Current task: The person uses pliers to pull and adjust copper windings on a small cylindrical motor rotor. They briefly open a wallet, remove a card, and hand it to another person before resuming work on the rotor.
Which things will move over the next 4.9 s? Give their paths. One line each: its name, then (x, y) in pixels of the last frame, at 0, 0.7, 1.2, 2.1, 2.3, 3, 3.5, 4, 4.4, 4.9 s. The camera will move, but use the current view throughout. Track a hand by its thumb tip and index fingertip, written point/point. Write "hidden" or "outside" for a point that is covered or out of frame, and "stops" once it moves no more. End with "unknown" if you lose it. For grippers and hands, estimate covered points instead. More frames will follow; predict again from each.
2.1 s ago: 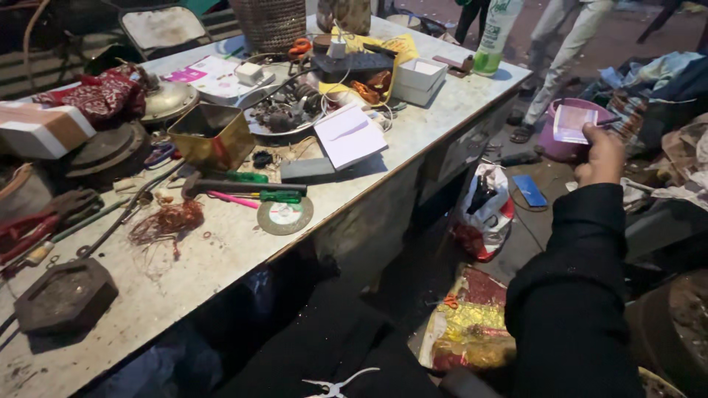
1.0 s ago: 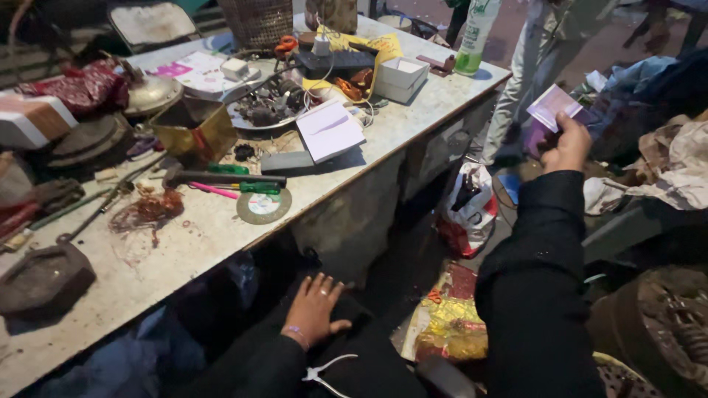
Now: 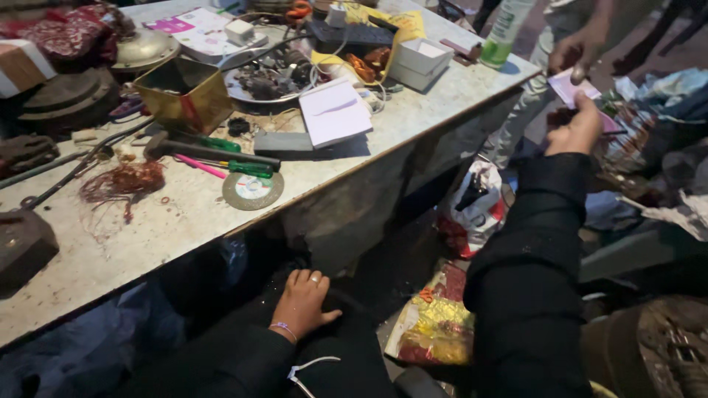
metal long-nose pliers: (297, 374) (297, 374) (281, 362) (314, 356) (303, 332) (316, 319) (329, 360) (333, 384) (326, 392) outside
left hand: (339, 315)/(325, 282) (268, 308)/(250, 276) outside outside outside outside/(213, 392) outside/(241, 389) outside outside outside
right hand: (585, 83)/(577, 90) (297, 342)/(298, 338) (281, 397)/(275, 379) (309, 370)/(298, 353) (319, 355)/(308, 344) (318, 337)/(320, 317) (329, 385)/(316, 375) outside outside outside

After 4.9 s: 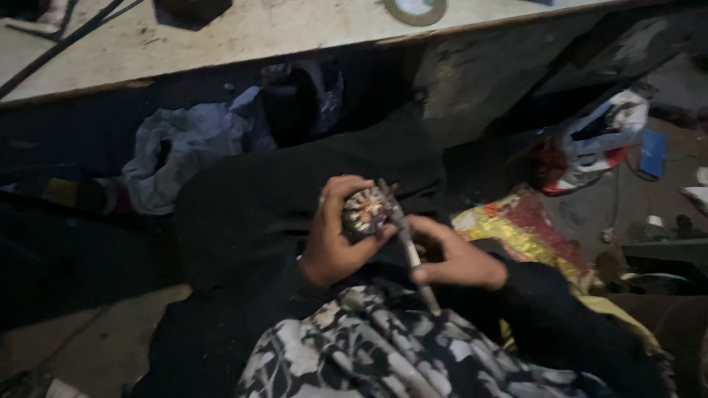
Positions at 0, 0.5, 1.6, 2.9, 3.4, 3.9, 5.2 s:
metal long-nose pliers: (405, 232) (393, 205) (387, 213) (399, 199) (393, 205) (384, 203) (380, 207)
cylindrical motor rotor with copper windings: (365, 212) (364, 208) (346, 191) (343, 187) (335, 183) (344, 184) (337, 188)
left hand: (389, 231)/(364, 185) (385, 227)/(361, 179) (365, 203)/(355, 175) (378, 197)/(348, 163) (370, 189)/(339, 158) (352, 181)/(347, 162) (346, 180)/(347, 170)
right hand: (415, 275)/(393, 224) (405, 230)/(396, 195) (388, 228)/(385, 238) (396, 230)/(389, 194) (403, 237)/(391, 191) (393, 238)/(382, 196) (393, 244)/(379, 198)

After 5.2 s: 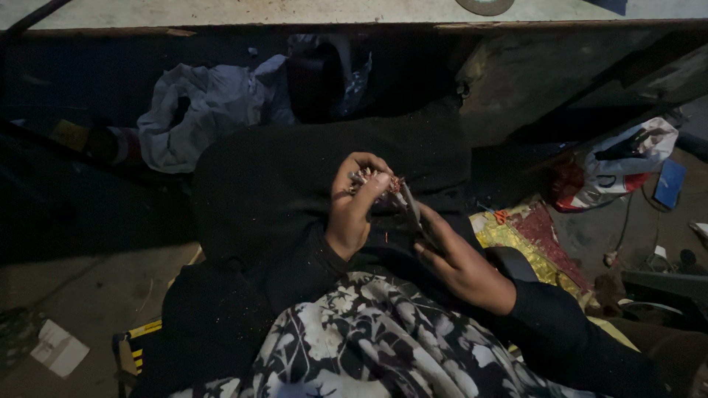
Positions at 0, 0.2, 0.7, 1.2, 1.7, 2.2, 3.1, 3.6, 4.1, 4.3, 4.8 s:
metal long-nose pliers: (410, 211) (415, 206) (418, 198) (421, 223) (413, 208) (412, 200) (414, 210) (421, 213) (422, 217) (437, 211) (447, 217)
cylindrical motor rotor with copper windings: (372, 186) (376, 184) (388, 198) (378, 195) (366, 185) (372, 185) (388, 182) (382, 178) (396, 188) (389, 180) (392, 192)
left hand: (382, 179)/(384, 169) (387, 183)/(387, 164) (419, 218)/(390, 172) (399, 205)/(387, 174) (389, 188)/(373, 163) (397, 193)/(377, 165) (375, 174)/(390, 164) (374, 168)/(389, 152) (392, 183)/(410, 182) (400, 196)/(394, 161) (400, 221)/(399, 167)
right hand: (418, 251)/(410, 202) (424, 249)/(416, 195) (431, 245)/(421, 184) (425, 246)/(421, 259) (404, 253)/(417, 206) (411, 223)/(407, 211) (408, 231)/(398, 227) (434, 228)/(421, 245) (421, 238)/(410, 241) (443, 233)/(429, 250) (450, 238)/(435, 246)

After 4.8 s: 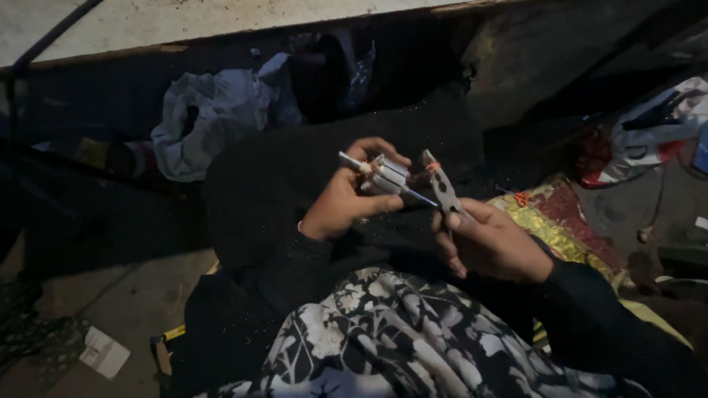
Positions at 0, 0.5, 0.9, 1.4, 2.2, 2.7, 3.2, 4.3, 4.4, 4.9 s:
metal long-nose pliers: (447, 197) (439, 197) (431, 206) (421, 204) (416, 195) (406, 197) (423, 197) (431, 178) (428, 181) (428, 206)
cylindrical motor rotor with copper windings: (387, 176) (382, 159) (372, 155) (398, 171) (383, 186) (378, 186) (394, 181) (388, 180) (388, 180) (386, 187)
left hand: (397, 205)/(393, 150) (359, 152)/(395, 157) (346, 139)/(394, 149) (380, 166)/(413, 166) (361, 167)/(398, 177) (364, 167)/(390, 169) (383, 160)/(415, 167) (402, 178)/(399, 167) (402, 181)/(399, 165) (399, 193)/(404, 179)
right hand: (451, 219)/(437, 228) (453, 229)/(444, 190) (445, 232)/(434, 192) (428, 243)/(434, 192) (430, 211)/(435, 179) (416, 217)/(415, 218) (441, 202)/(418, 225) (453, 197)/(445, 167) (445, 200)/(440, 174) (443, 209)/(428, 229)

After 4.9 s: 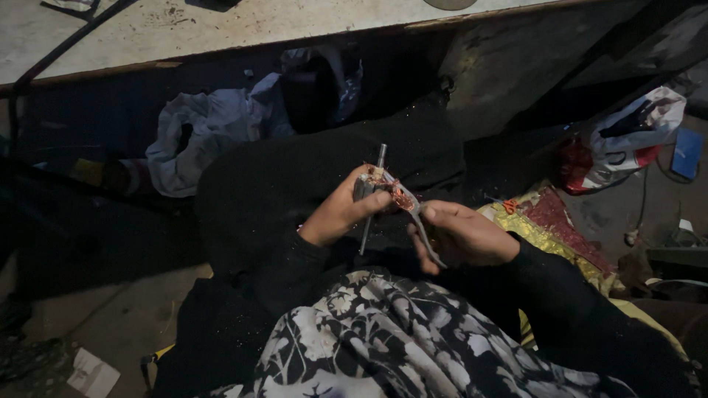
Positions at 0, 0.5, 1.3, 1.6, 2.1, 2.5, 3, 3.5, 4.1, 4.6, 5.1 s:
metal long-nose pliers: (414, 208) (407, 198) (413, 192) (410, 198) (417, 214) (434, 210) (440, 207) (422, 204) (438, 212) (432, 227) (431, 221)
cylindrical motor rotor with copper windings: (373, 190) (372, 182) (362, 176) (368, 179) (373, 192) (361, 180) (366, 177) (367, 188) (377, 187) (365, 180) (365, 172)
left hand: (385, 196)/(391, 182) (391, 193)/(384, 166) (373, 177)/(377, 154) (374, 178)/(389, 163) (377, 192)/(390, 188) (366, 181)/(376, 170) (385, 197)/(371, 157) (379, 206)/(383, 173) (389, 217)/(391, 162) (388, 197)/(370, 157) (381, 188)/(357, 145)
right hand: (428, 210)/(415, 230) (421, 206)/(410, 224) (421, 202)/(411, 198) (417, 210)/(408, 211) (428, 227)/(426, 219) (449, 221)/(447, 213) (447, 217)/(445, 208) (433, 210)/(420, 214) (451, 217)/(428, 225) (442, 234)/(420, 247) (444, 229)/(423, 240)

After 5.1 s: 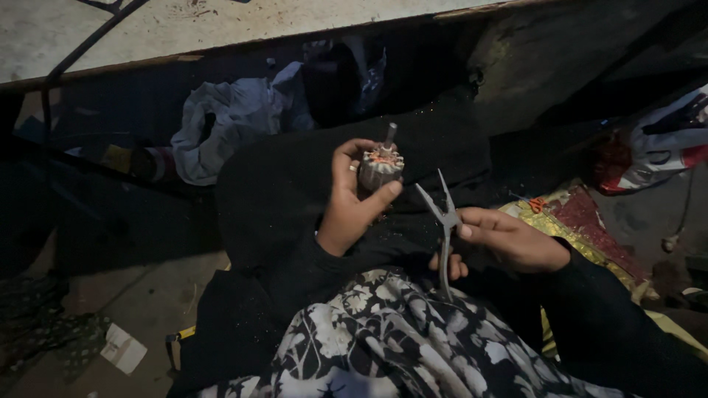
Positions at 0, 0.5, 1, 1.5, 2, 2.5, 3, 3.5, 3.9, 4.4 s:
metal long-nose pliers: (448, 220) (439, 229) (425, 230) (425, 227) (427, 230) (426, 229) (428, 222) (441, 221) (448, 219) (446, 207)
cylindrical motor rotor with copper windings: (381, 169) (404, 190) (404, 187) (403, 188) (404, 189) (402, 189) (396, 185) (410, 199) (410, 203) (399, 194)
left hand: (397, 185)/(373, 142) (401, 215)/(408, 154) (398, 212)/(407, 148) (403, 213)/(405, 147) (407, 212)/(407, 149) (406, 213)/(408, 147) (395, 209)/(401, 140) (421, 233)/(428, 176) (421, 230)/(436, 184) (404, 210)/(422, 170)
right hand: (461, 229)/(439, 240) (453, 238)/(424, 242) (446, 235)/(406, 240) (446, 233)/(404, 237) (446, 236)/(405, 240) (443, 236)/(404, 239) (442, 234)/(412, 242) (449, 235)/(435, 245) (454, 230)/(445, 247) (451, 219)/(440, 233)

